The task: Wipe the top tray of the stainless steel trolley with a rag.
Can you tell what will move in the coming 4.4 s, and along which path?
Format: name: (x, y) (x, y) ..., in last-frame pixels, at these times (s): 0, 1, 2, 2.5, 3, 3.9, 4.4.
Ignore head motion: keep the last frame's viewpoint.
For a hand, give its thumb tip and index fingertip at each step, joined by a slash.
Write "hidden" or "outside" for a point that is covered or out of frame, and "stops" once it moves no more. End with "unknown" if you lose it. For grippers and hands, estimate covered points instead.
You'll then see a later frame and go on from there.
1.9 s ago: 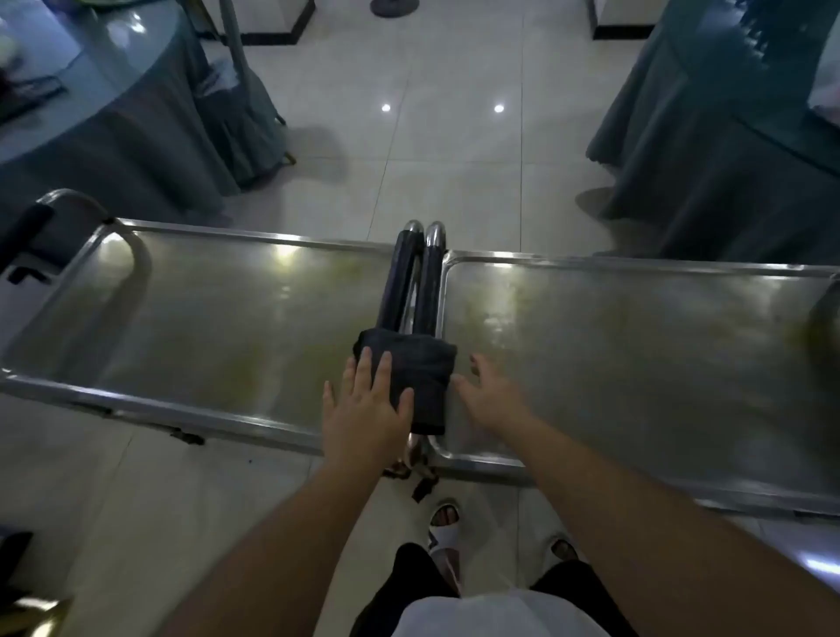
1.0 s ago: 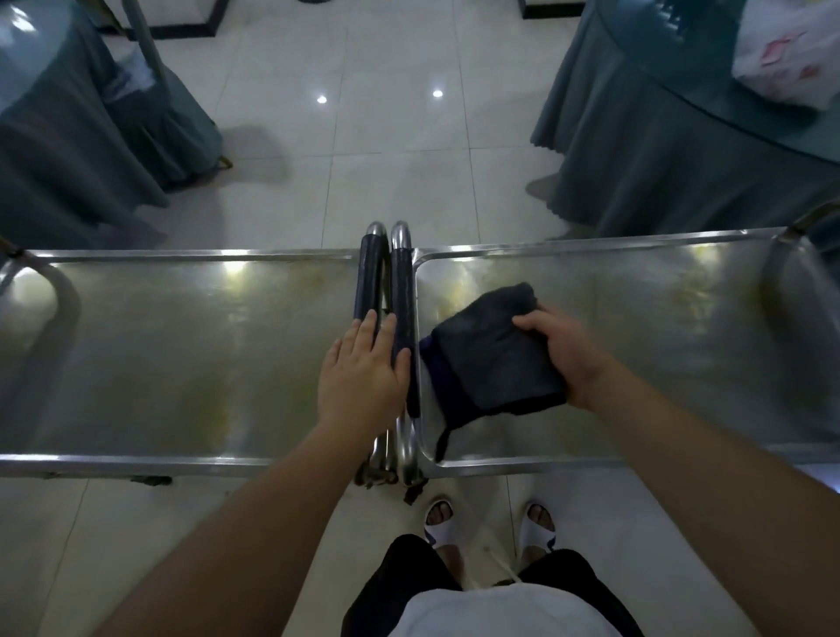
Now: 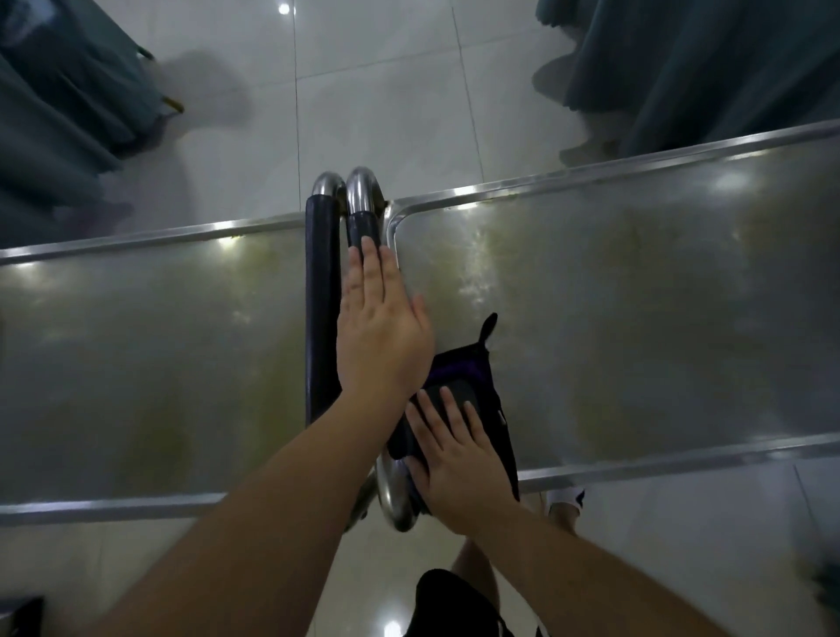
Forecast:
dark gray rag with purple trim: (453, 423) (469, 356) (495, 240) (599, 412) (554, 215) (651, 303) (650, 249)
right hand: (412, 456)/(416, 405) (428, 385)/(435, 334) (459, 265)/(462, 224) (561, 448)/(559, 391) (513, 237)/(517, 197) (610, 335)/(606, 288) (604, 274)/(603, 231)

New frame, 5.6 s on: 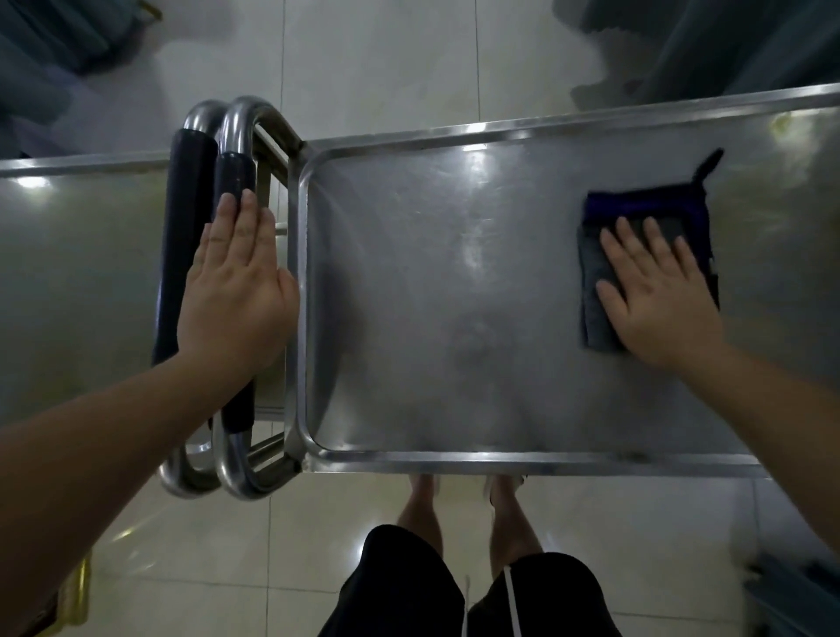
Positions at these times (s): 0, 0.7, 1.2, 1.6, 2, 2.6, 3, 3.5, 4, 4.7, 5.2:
dark gray rag with purple trim: (647, 268) (352, 398) (541, 331) (520, 311) (353, 303) (509, 224) (364, 228) (540, 153) (360, 199) (346, 377) (498, 391)
left hand: (283, 261)/(257, 201) (277, 255)/(251, 198) (280, 257)/(255, 198) (280, 257)/(253, 198) (282, 250)/(256, 196) (282, 253)/(256, 200) (286, 257)/(261, 204) (288, 260)/(263, 206) (288, 261)/(264, 208) (285, 254)/(264, 199) (300, 263)/(285, 196)
right hand: (605, 279)/(612, 232) (307, 419)/(321, 367) (501, 353)/(511, 302) (472, 300)/(518, 271) (309, 336)/(305, 284) (464, 210)/(512, 187) (336, 262)/(328, 214) (492, 132)/(545, 110) (334, 237)/(324, 193) (300, 397)/(310, 347) (455, 411)/(466, 357)

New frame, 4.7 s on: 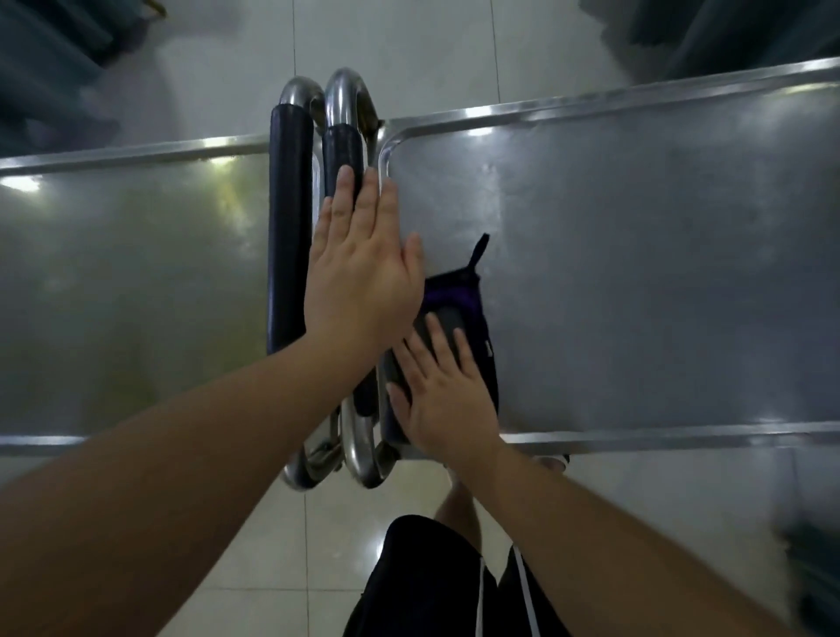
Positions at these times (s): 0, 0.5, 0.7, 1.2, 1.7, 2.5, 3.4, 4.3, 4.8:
dark gray rag with purple trim: (440, 361) (602, 367) (631, 364) (690, 357) outside outside outside outside (748, 118)
left hand: (409, 228)/(379, 173) (423, 237)/(409, 167) (423, 239)/(412, 172) (586, 322)/(585, 272) (727, 307)/(699, 262) (658, 294)/(619, 255) (656, 298)/(618, 257) (665, 303)/(620, 261) (657, 306)/(617, 262)
right hand: (395, 384)/(400, 332) (556, 391)/(564, 335) (579, 384)/(590, 327) (643, 372)/(647, 318) outside (783, 326)/(809, 275) outside outside (717, 129)/(706, 77)

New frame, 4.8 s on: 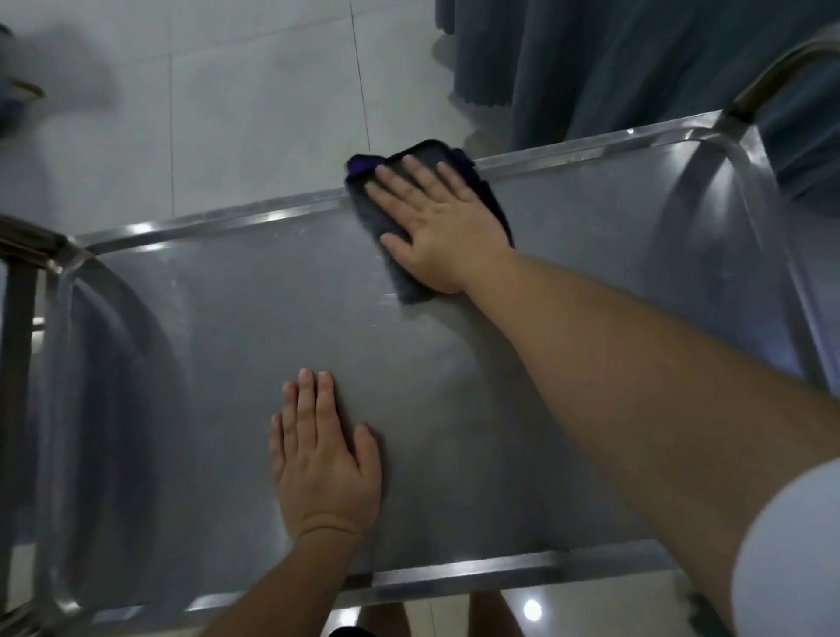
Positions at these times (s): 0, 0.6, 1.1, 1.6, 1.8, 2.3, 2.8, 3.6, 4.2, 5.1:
dark gray rag with purple trim: (427, 219) (715, 187) (786, 428) (682, 360) (634, 213) (649, 422) (557, 242) (480, 360) (426, 379) (342, 261)
left hand: (354, 426)/(314, 378) (355, 427)/(312, 378) (355, 426)/(312, 376) (360, 424)/(313, 376) (361, 425)/(313, 377) (357, 425)/(312, 375) (362, 425)/(312, 377) (364, 423)/(315, 375) (284, 419)/(296, 370) (210, 428)/(200, 376)
right hand: (387, 234)/(377, 181) (659, 188)/(700, 137) (734, 416)/(798, 371) (622, 380)/(645, 316) (578, 224)/(603, 166) (606, 443)/(608, 379) (515, 261)/(522, 202) (443, 397)/(438, 333) (381, 405)/(394, 340) (290, 280)/(320, 225)

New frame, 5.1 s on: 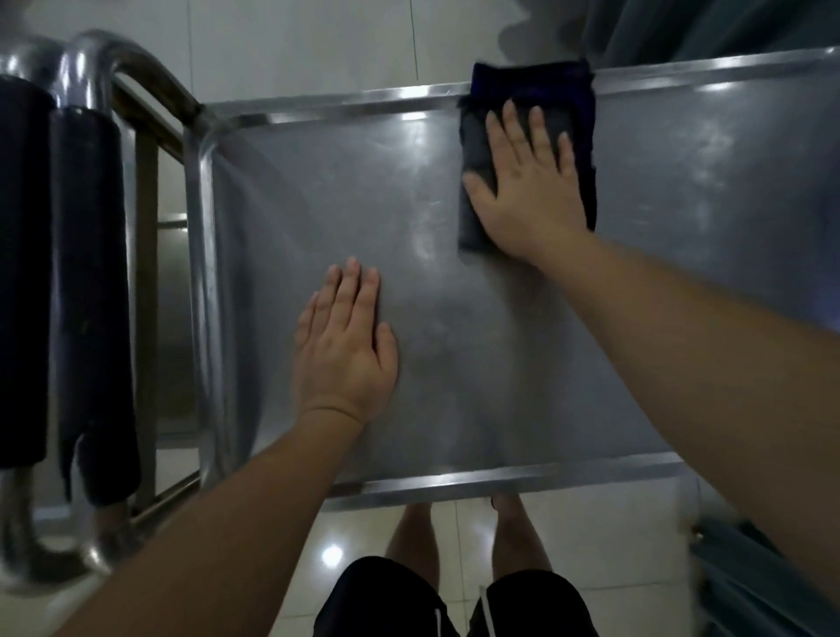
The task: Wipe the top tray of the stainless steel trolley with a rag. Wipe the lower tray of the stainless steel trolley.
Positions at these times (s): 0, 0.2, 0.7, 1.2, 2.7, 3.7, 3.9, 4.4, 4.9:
dark gray rag with purple trim: (528, 158) (509, 310) (493, 438) (495, 560) (358, 429) (429, 362) (334, 369) (387, 409) (357, 420)
left hand: (380, 321)/(363, 270) (383, 320)/(363, 270) (383, 365)/(369, 314) (400, 586)/(378, 517) (294, 452)/(280, 442) (296, 436)/(296, 431) stops
right hand: (473, 173)/(499, 118) (450, 342)/(474, 271) (494, 497)/(449, 441) (530, 629)/(471, 565) (358, 425)/(350, 409) (395, 364)/(419, 327) (303, 381)/(306, 343) (366, 422)/(353, 387) (341, 442)/(324, 416)

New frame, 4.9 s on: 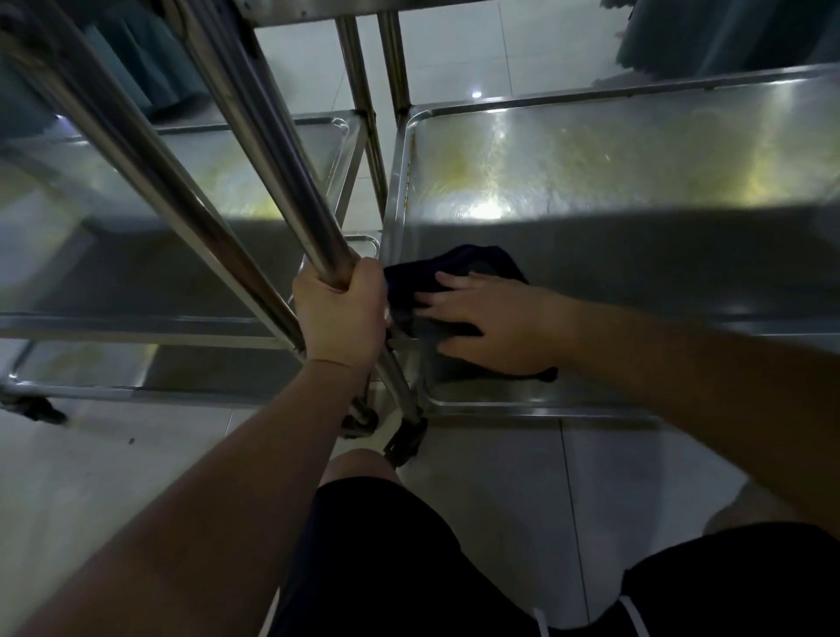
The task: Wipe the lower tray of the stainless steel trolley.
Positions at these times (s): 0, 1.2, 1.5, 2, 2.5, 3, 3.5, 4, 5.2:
dark gray rag with purple trim: (466, 310) (461, 256) (421, 201) (442, 290) (573, 303) (752, 311) outside outside outside
left hand: (368, 271)/(366, 290) (368, 271)/(363, 301) (368, 266)/(362, 300) (368, 269)/(370, 294) (367, 275)/(347, 277) (615, 354)/(612, 297) outside/(824, 275) outside outside
right hand: (436, 340)/(410, 306) (425, 260)/(422, 221) (371, 209)/(391, 176) (399, 315)/(396, 263) (537, 342)/(521, 285) (714, 335)/(681, 283) outside outside outside

